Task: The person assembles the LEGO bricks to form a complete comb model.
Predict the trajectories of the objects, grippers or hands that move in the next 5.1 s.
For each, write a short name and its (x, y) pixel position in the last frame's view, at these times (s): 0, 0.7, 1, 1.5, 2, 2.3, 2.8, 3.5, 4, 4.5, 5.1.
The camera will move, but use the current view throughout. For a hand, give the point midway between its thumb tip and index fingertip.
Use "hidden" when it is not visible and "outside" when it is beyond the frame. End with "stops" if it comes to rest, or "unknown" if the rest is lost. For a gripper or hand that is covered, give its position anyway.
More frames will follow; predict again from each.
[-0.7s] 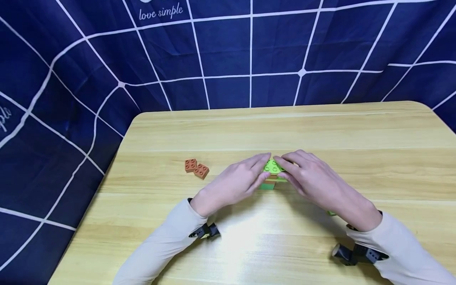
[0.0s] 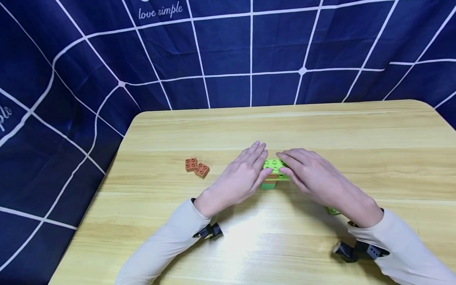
orange-brown 2x2 LEGO brick: (202, 170) (202, 170) (202, 170) (202, 170) (202, 170) (203, 171) (206, 171) (223, 168) (245, 165) (262, 164) (275, 164)

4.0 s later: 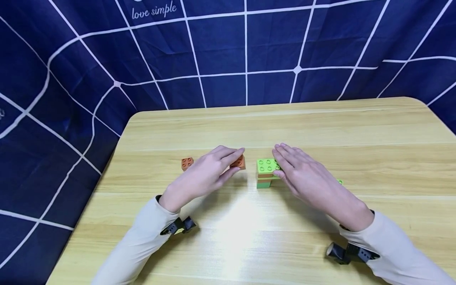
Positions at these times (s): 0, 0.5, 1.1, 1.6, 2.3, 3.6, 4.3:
orange-brown 2x2 LEGO brick: (238, 162) (254, 160) (266, 160) stops
left hand: (249, 160) (266, 161) (277, 162) (276, 166) (273, 158) (270, 155) (269, 155)

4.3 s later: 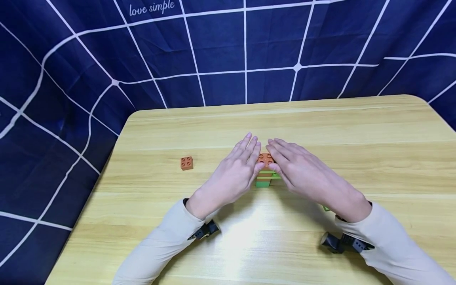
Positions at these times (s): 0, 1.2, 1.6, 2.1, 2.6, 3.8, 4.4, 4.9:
lime green 2x4 LEGO plate: hidden hidden hidden (327, 180) (329, 180) (322, 167) (312, 158) (311, 152)
right hand: (274, 156) (274, 158) (294, 154) (331, 172) (340, 179) (337, 171) (327, 165) (326, 157)

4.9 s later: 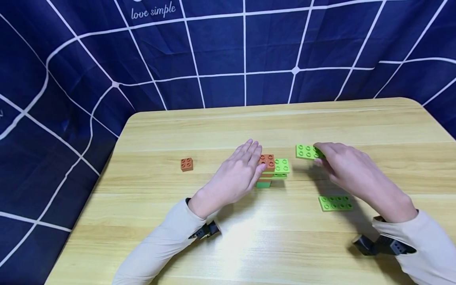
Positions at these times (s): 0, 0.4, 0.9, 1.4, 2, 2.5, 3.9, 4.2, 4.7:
lime green 2x4 LEGO plate: (310, 153) (306, 150) (300, 150) (288, 151) (277, 155) (273, 158) stops
right hand: (324, 157) (320, 154) (314, 153) (299, 149) (288, 154) (283, 158) stops

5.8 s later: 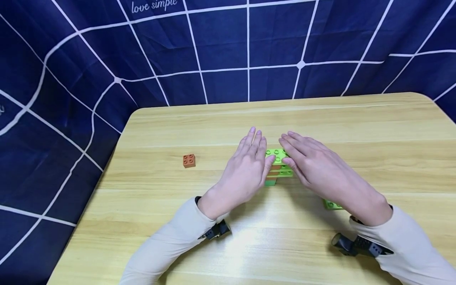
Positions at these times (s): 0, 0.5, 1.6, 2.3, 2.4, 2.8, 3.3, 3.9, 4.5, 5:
orange-brown 2x2 LEGO brick: (189, 161) (189, 161) (189, 161) (189, 161) (189, 161) (189, 161) (192, 162) (206, 158) (221, 153) (235, 150)

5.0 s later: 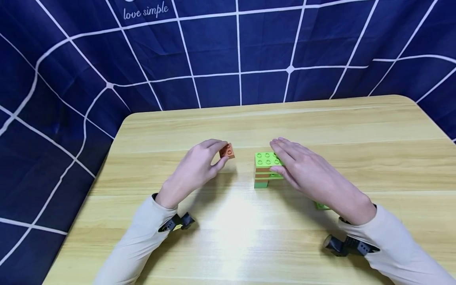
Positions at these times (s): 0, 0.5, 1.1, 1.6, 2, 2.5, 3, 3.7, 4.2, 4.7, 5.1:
orange-brown 2x2 LEGO brick: (227, 151) (244, 149) (262, 154) stops
left hand: (234, 151) (252, 149) (271, 153) stops
right hand: (278, 156) (278, 156) (277, 157) (277, 156) (277, 147) (274, 150) (275, 151) (275, 151) (275, 151) (281, 149) (310, 158)

